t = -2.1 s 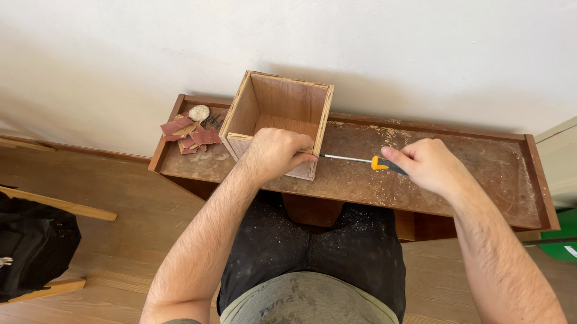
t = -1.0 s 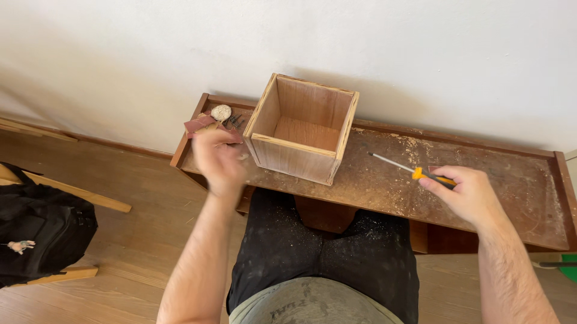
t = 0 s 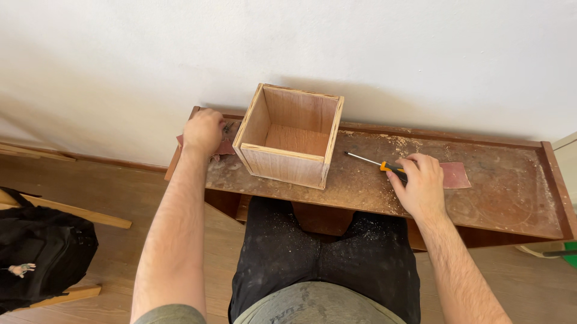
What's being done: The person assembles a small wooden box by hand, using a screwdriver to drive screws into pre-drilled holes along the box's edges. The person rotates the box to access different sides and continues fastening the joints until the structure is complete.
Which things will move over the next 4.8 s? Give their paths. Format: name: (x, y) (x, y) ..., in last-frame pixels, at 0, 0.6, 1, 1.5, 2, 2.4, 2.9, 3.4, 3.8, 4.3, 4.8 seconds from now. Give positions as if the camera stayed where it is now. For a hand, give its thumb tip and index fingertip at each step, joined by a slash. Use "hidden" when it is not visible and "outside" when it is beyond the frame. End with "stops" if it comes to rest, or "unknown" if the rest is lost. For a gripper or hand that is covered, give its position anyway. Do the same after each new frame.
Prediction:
yellow and black screwdriver: (384, 167) (387, 166) (387, 166) (387, 166) (387, 166) (387, 166) (387, 166) (384, 165) (389, 185) stops
small dark screw: hidden hidden (347, 192) (331, 173) (328, 171) (328, 173) (327, 172) (333, 173) stops
left hand: (221, 125)/(219, 124) (343, 198)/(344, 201) (339, 199)/(335, 196) (316, 166)/(313, 152) stops
right hand: (390, 174)/(399, 163) (335, 201)/(337, 195) (346, 192)/(344, 190) (332, 175)/(331, 173) (330, 172)/(329, 178) (330, 175)/(329, 173) (328, 173)/(329, 178) (391, 175)/(395, 165) (399, 190)/(396, 182) (400, 193)/(399, 186) (400, 194)/(399, 187)

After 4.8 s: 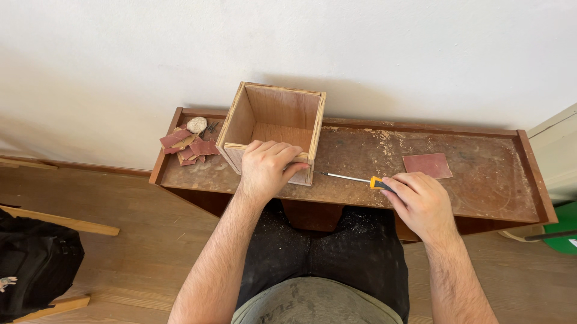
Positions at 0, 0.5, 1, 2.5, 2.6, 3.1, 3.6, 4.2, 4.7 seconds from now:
right hand: (387, 188)/(385, 181) (380, 194)/(380, 175) (392, 182)/(391, 173) (401, 191)/(404, 177) (405, 182)/(398, 179) (405, 178)/(394, 180) (398, 197)/(407, 179) (394, 189)/(395, 185) (398, 188)/(392, 185)

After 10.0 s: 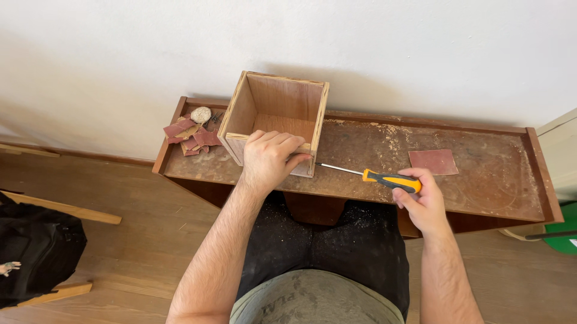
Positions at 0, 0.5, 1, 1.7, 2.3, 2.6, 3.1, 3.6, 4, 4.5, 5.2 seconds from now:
right hand: (396, 189)/(403, 173) (399, 182)/(400, 173) (401, 177)/(394, 178) (398, 192)/(405, 176) (398, 179)/(395, 182) (394, 189)/(399, 174) (395, 176)/(394, 176) (386, 183)/(393, 177) (391, 170)/(388, 186) (384, 178)/(388, 180) (379, 184)/(385, 178)

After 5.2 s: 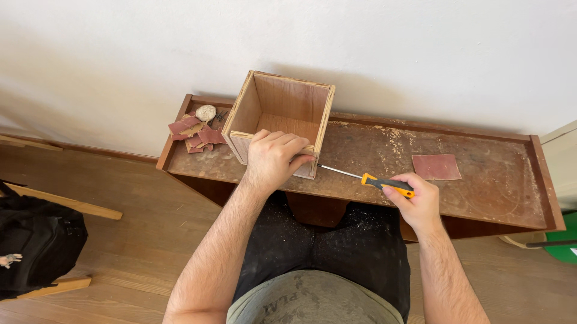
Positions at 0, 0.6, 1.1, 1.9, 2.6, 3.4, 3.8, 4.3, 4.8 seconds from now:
open plywood box: (279, 122) (282, 122) (282, 122) (282, 122) (282, 122) (282, 122) (282, 122) (282, 123) (288, 133)
yellow and black screwdriver: (368, 180) (377, 173) (356, 166) (362, 165) (359, 165) (361, 154) stops
small dark screw: hidden hidden hidden hidden (222, 100) (342, 178) (343, 187) hidden hidden
left hand: (310, 159)/(306, 146) (312, 162)/(308, 137) (212, 123)/(211, 122) (206, 126)/(203, 125) (220, 104)/(225, 107) (335, 179)/(336, 184) (344, 192)/(339, 198) (246, 151)/(242, 114) (259, 187)/(249, 165)
right hand: (383, 186)/(388, 181) (399, 180)/(403, 176) (377, 181)/(389, 170) (378, 184)/(390, 173) (376, 183)/(386, 171) (333, 187)/(345, 178) (344, 193)/(342, 192) (319, 187)/(320, 186) (331, 170)/(331, 174)

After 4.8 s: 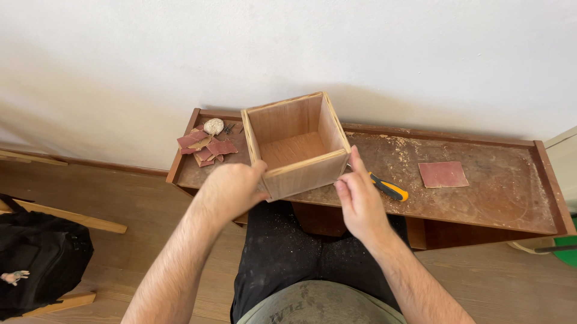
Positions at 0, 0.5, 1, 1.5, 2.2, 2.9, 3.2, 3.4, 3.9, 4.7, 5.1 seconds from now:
open plywood box: (295, 146) (296, 149) (296, 147) (301, 149) stops
small dark screw: hidden hidden hidden (358, 186) (365, 187) (372, 184) (373, 167) (372, 167) (371, 167) (369, 169) (366, 168)
left hand: (268, 200)/(257, 178) (301, 208)/(300, 185) (291, 188)/(275, 176) (319, 188)/(302, 187) (354, 176)/(359, 144) (353, 170)/(352, 149) stops
right hand: (339, 182)/(340, 186) (360, 141)/(351, 149) (346, 186)/(343, 192) (359, 187)/(359, 189) (368, 188)/(363, 190) (376, 185)/(367, 193) (377, 174)/(376, 174) (376, 171)/(374, 170) (374, 169)/(372, 171) (366, 173)/(374, 167) (369, 171)/(370, 174)

